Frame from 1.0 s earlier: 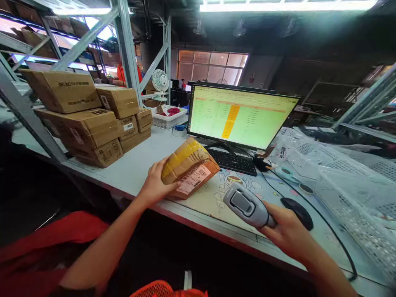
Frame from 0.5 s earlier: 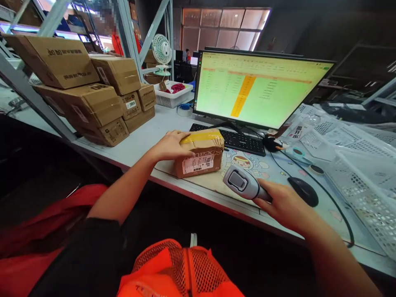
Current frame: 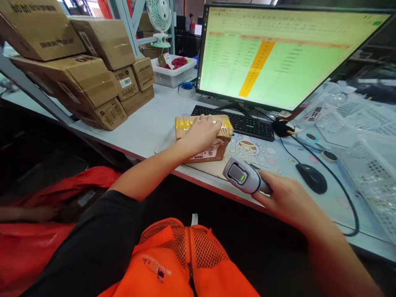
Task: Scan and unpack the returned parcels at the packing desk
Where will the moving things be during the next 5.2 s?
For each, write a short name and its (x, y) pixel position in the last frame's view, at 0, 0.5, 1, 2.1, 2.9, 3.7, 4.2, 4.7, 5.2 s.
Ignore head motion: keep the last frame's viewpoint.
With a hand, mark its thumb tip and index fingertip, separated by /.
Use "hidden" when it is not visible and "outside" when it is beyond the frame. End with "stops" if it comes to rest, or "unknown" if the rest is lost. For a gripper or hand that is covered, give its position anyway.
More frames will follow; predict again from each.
cardboard parcel with yellow tape: (204, 139) (203, 138) (204, 141) (198, 147) (199, 148) (186, 141) (187, 143) (188, 137) (199, 148)
gray barcode scanner: (245, 177) (241, 173) (251, 167) hidden hidden (285, 164) stops
black and yellow utility knife: hidden hidden hidden (258, 172) (258, 172) (222, 149) (219, 151) (231, 172) (255, 153)
left hand: (221, 141)/(217, 125) (221, 136)/(213, 131) (221, 139)/(217, 126) (180, 147)/(185, 135) (181, 151)/(185, 134) (190, 153)/(195, 121) (192, 155)/(198, 126) (190, 148)/(180, 117) (184, 157)/(185, 138)
right hand: (255, 188)/(248, 176) (252, 183)/(248, 176) (258, 175)/(257, 170) (248, 134)/(252, 129) (247, 151)/(246, 142) (226, 149)/(219, 134) (224, 159)/(218, 141) (229, 177)/(226, 157) (249, 145)/(246, 131)

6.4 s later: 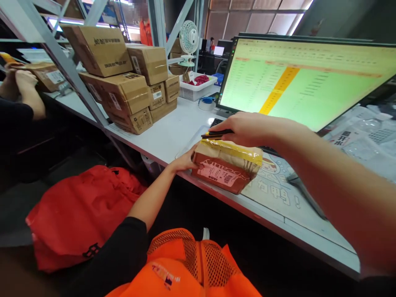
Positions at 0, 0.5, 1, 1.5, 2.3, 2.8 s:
black and yellow utility knife: (220, 134) (249, 164) (268, 184) (276, 185) stops
left hand: (205, 168)/(208, 152) (203, 168)/(207, 144) (229, 169)/(224, 148) (227, 162)/(221, 153) (217, 170)/(215, 169) (224, 161)/(226, 152)

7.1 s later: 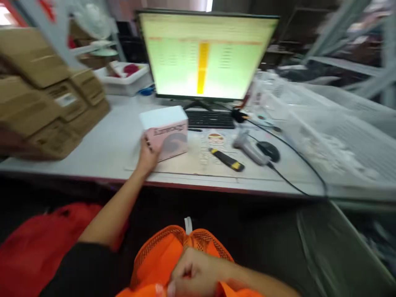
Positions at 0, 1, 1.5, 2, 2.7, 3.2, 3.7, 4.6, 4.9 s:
gray barcode scanner: (249, 147) (240, 140) (237, 142) (241, 138) (246, 143) stops
pale blue and pink product box: (165, 133) (182, 158) (182, 157) (176, 137) (175, 138) (176, 138) (176, 139) (175, 140) (179, 139)
left hand: (172, 139)/(164, 128) (167, 157)/(170, 150) (166, 157)/(170, 150) (169, 154)/(157, 137) (171, 156)/(162, 140) (172, 156)/(164, 142) (172, 156)/(165, 143) (171, 158)/(165, 144) (171, 159)/(162, 139)
right hand: outside/(168, 294) (239, 150)/(245, 144) (238, 156)/(233, 151) (238, 144)/(245, 141) (211, 128)/(209, 123) (264, 148)/(266, 141) (263, 147)/(263, 142) (265, 146)/(265, 141) (264, 138)/(270, 127)

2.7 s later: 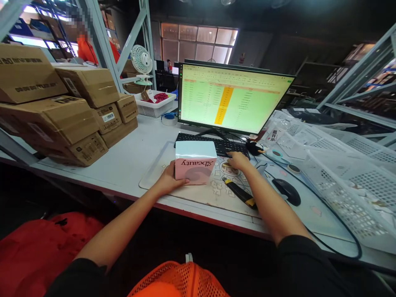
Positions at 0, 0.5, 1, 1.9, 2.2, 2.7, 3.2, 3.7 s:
pale blue and pink product box: (195, 163) (196, 163) (196, 164) (195, 164) (198, 164) (179, 213) outside hidden
left hand: (189, 180)/(182, 162) (189, 180)/(184, 164) (189, 180)/(184, 165) (188, 182)/(184, 166) (188, 183)/(182, 161) (155, 229)/(150, 179) (183, 262)/(185, 228) (150, 261)/(154, 243)
right hand: (230, 158)/(227, 153) (286, 190)/(288, 182) (284, 189)/(284, 182) (287, 188)/(286, 182) (288, 181)/(294, 169) (207, 249)/(220, 192) outside unknown

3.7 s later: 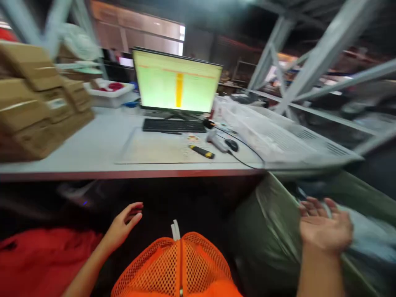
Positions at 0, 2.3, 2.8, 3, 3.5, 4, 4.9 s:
gray barcode scanner: (217, 140) hidden hidden hidden hidden (214, 141) (196, 123)
brown Sbeauty parcel with clear tape: hidden hidden (52, 290) (34, 291) outside (145, 155) (167, 160)

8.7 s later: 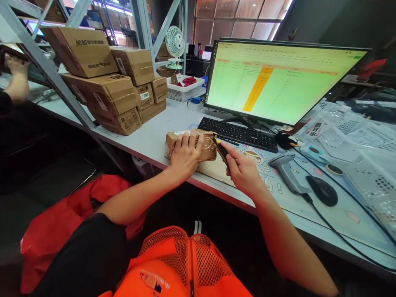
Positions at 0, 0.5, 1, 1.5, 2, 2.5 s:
black and yellow utility knife: (223, 153) (220, 173) (263, 170) (267, 195) (201, 143) (304, 181)
brown Sbeauty parcel with clear tape: (192, 146) (192, 148) (211, 159) (215, 159) (213, 163) (208, 156)
left hand: (195, 155)/(201, 134) (190, 158)/(198, 136) (197, 175)/(192, 148) (198, 174)/(197, 154) (195, 175)/(198, 148) (192, 167)/(198, 149)
right hand: (227, 155)/(219, 143) (225, 181)/(218, 167) (256, 158)/(253, 147) (263, 182)/(252, 171) (203, 144)/(197, 141) (298, 174)/(296, 174)

